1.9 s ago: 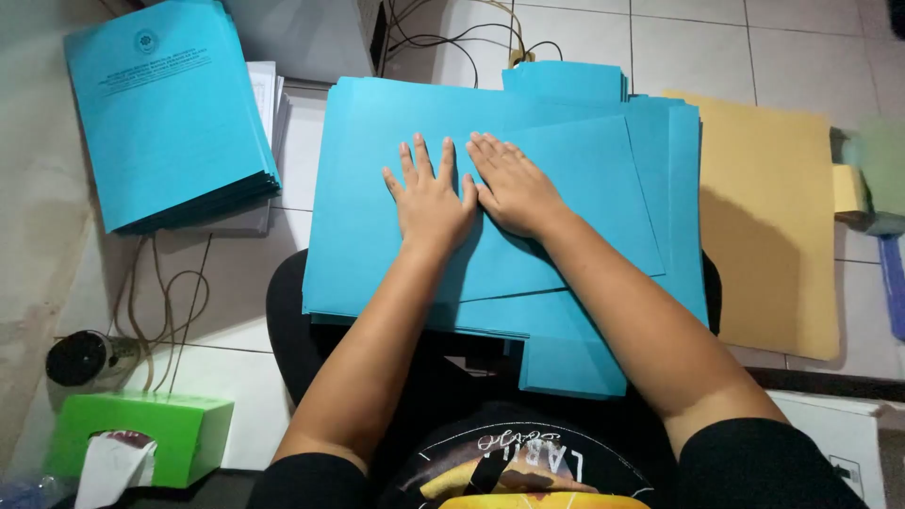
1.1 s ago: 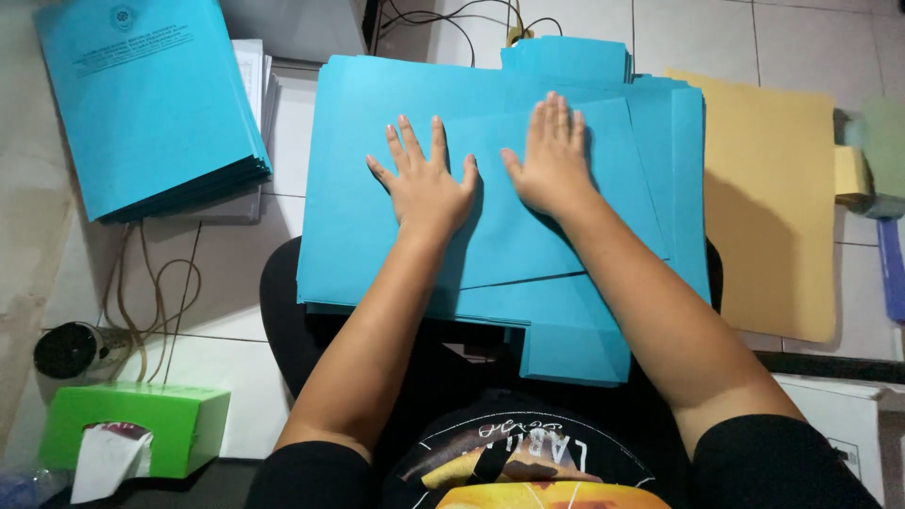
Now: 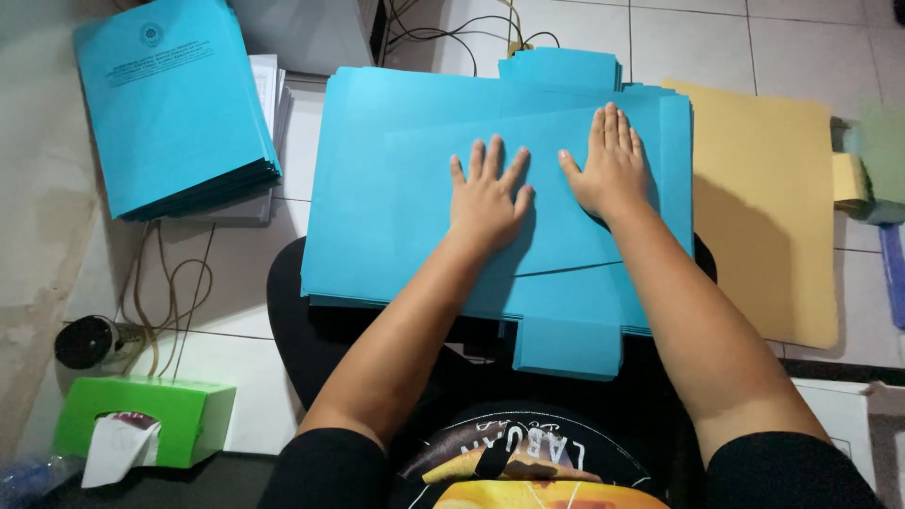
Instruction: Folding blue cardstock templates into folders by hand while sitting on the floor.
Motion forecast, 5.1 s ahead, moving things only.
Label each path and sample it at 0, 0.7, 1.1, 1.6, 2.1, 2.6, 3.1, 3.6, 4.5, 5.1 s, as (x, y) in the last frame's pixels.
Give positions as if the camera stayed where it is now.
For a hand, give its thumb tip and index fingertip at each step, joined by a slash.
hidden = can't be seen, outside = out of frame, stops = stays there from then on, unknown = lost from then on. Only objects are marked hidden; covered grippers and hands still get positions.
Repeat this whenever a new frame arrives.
blue cardstock folder: (518, 194) (516, 195) (502, 197) (500, 199) (499, 192) (510, 203) (536, 184) (569, 304) (184, 119) (157, 104)
left hand: (530, 189)/(526, 153) (455, 143)/(441, 109) (421, 138)/(397, 109) (416, 166)/(391, 133) (429, 243)/(418, 206) (431, 258)/(417, 218) (418, 260)/(440, 238) (415, 315)/(430, 267) (213, 199)/(229, 221) (172, 167)/(177, 190)
right hand: (561, 155)/(600, 115) (469, 160)/(468, 118) (546, 128)/(578, 89) (570, 134)/(609, 97) (584, 243)/(627, 207) (639, 217)/(660, 199) (700, 204)/(697, 162) (590, 232)/(593, 232) (433, 206)/(433, 202) (461, 207)/(459, 211)

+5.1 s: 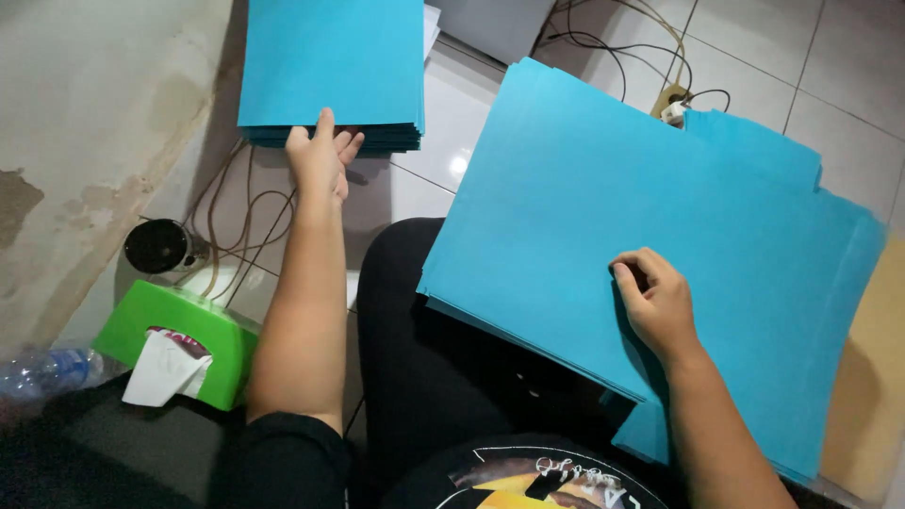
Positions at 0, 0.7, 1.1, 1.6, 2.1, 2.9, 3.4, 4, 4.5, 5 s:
blue cardstock folder: (334, 35) (357, 46) stops
blue cardstock folder: (651, 254) (772, 313) (813, 340) (837, 352) (814, 335) (799, 329) (786, 318) (798, 302) (750, 288) (718, 270)
left hand: (323, 108)/(306, 127) (637, 428)/(680, 353) (639, 425)/(682, 345) (669, 400)/(678, 343) (663, 397)/(681, 359) (667, 398)/(681, 354) (663, 413)/(683, 373) (680, 397)/(733, 377) (622, 363)/(681, 354) (645, 396)/(703, 386)
right hand: (619, 265)/(613, 267) (697, 404)/(697, 380) (685, 478)/(702, 410) (754, 430)/(745, 416) (684, 379)/(701, 345) (706, 375)/(747, 335) (695, 436)/(715, 377) (730, 411)/(716, 379) (791, 411)/(804, 375) (728, 397)/(717, 352)

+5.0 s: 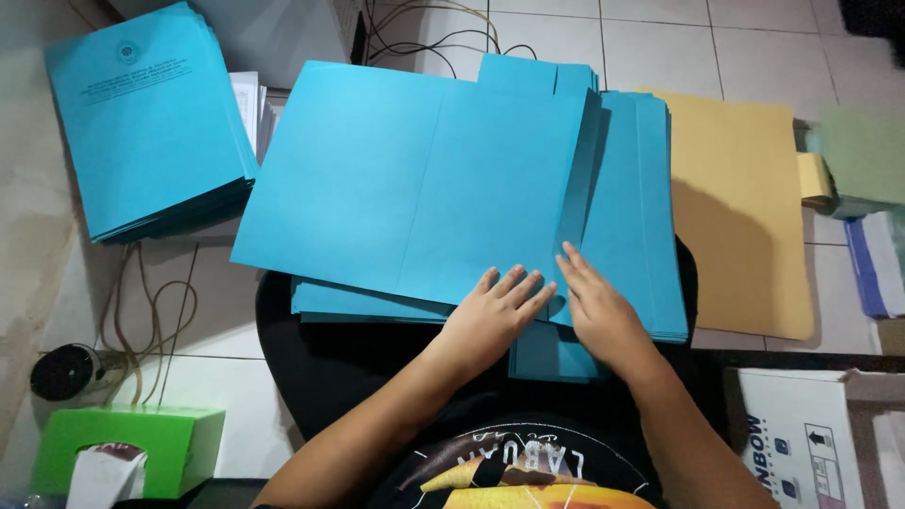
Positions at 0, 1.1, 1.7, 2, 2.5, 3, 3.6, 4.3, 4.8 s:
blue cardstock folder: (421, 184) (419, 179) (423, 182) (463, 227) (541, 227) (497, 212) stops
left hand: (513, 319)/(550, 289) (515, 316)/(553, 288) (527, 302)/(555, 284) (543, 347)/(574, 342) (386, 232)/(382, 219) (391, 188)/(361, 159) (482, 186)/(449, 146) (416, 174)/(385, 146) (457, 172)/(421, 139)
right hand: (574, 290)/(556, 257) (566, 150)/(585, 113) (583, 254)/(579, 224) (670, 241)/(664, 213) (694, 219)/(691, 220) (590, 203)/(622, 175) (551, 214)/(579, 178) (548, 158)/(590, 126) (464, 167)/(502, 134)

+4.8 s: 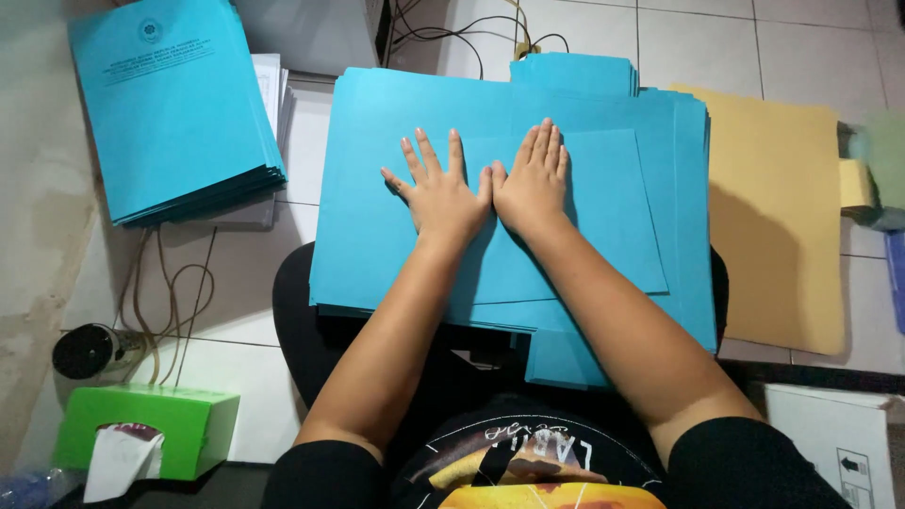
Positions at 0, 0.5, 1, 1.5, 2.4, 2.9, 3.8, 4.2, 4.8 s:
blue cardstock folder: (526, 218) (528, 216) (529, 217) (527, 215) (530, 216) (522, 216) (530, 233) (564, 241) (574, 163)
left hand: (489, 171)/(453, 135) (460, 169)/(419, 137) (459, 170)/(418, 138) (456, 171)/(418, 139) (456, 156)/(427, 122) (441, 152)/(422, 120) (451, 184)/(433, 154) (514, 335)/(512, 277) (462, 294)/(479, 294)
right hand: (495, 166)/(535, 132) (587, 187)/(640, 155) (475, 204)/(503, 153) (581, 194)/(627, 152) (524, 199)/(547, 148) (548, 159)/(571, 118) (636, 273)/(680, 237) (700, 249)/(699, 231) (621, 278)/(625, 229)

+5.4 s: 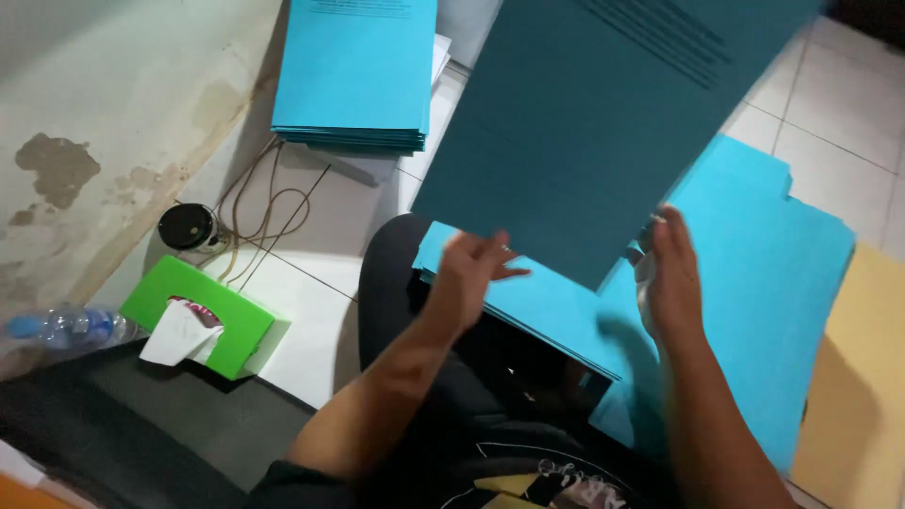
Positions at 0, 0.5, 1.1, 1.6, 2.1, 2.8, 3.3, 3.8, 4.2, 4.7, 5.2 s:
blue cardstock folder: (601, 99) (355, 40) (357, 40) (386, 56) stops
blue cardstock folder: (693, 283) (693, 283) (693, 283) (693, 283) (676, 258) (676, 250) (668, 250) (664, 252) (667, 252) (656, 253) (662, 245)
left hand: (502, 240)/(506, 229) (347, 116)/(342, 117) (340, 119)/(333, 127) (548, 262)/(549, 256) (605, 398)/(650, 339) (633, 385)/(647, 348) (633, 370)/(653, 329) (638, 364)/(655, 339) (644, 377)/(651, 334) (641, 380)/(648, 343) (662, 387)/(671, 349)
right hand: (662, 226)/(656, 215) (581, 248)/(569, 244) (581, 250)/(571, 243) (654, 330)/(653, 328) (649, 448)/(668, 385) (725, 389)/(708, 395) (723, 384)/(722, 363) (674, 369)/(712, 339) (647, 355)/(688, 317) (668, 386)/(703, 347) (708, 397)/(698, 363)

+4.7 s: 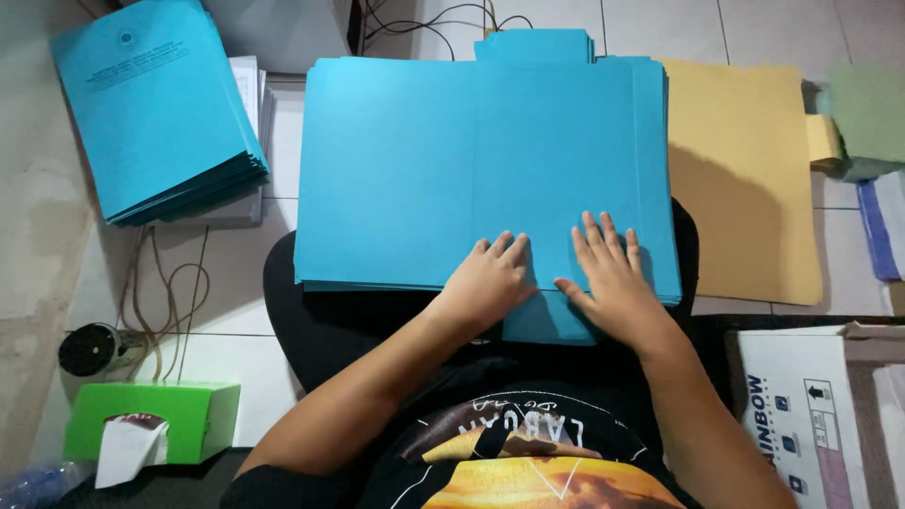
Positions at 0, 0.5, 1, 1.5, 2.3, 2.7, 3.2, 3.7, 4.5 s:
blue cardstock folder: (481, 173) (480, 164) (426, 161) (403, 160) (401, 157) (406, 161) (408, 165) (420, 174) (514, 152)
left hand: (534, 287)/(526, 252) (547, 285)/(539, 249) (469, 264)/(501, 230) (512, 276)/(542, 240) (514, 275)/(542, 250) (513, 278)/(539, 251) (510, 273)/(538, 247) (526, 273)/(553, 257) (363, 144)/(357, 118)
right hand: (554, 281)/(573, 232) (591, 274)/(569, 249) (628, 242)/(640, 205) (557, 265)/(545, 233) (541, 239)/(555, 194) (539, 133)/(552, 92) (539, 162)/(552, 120) (644, 196)/(625, 175) (636, 154)/(650, 124)

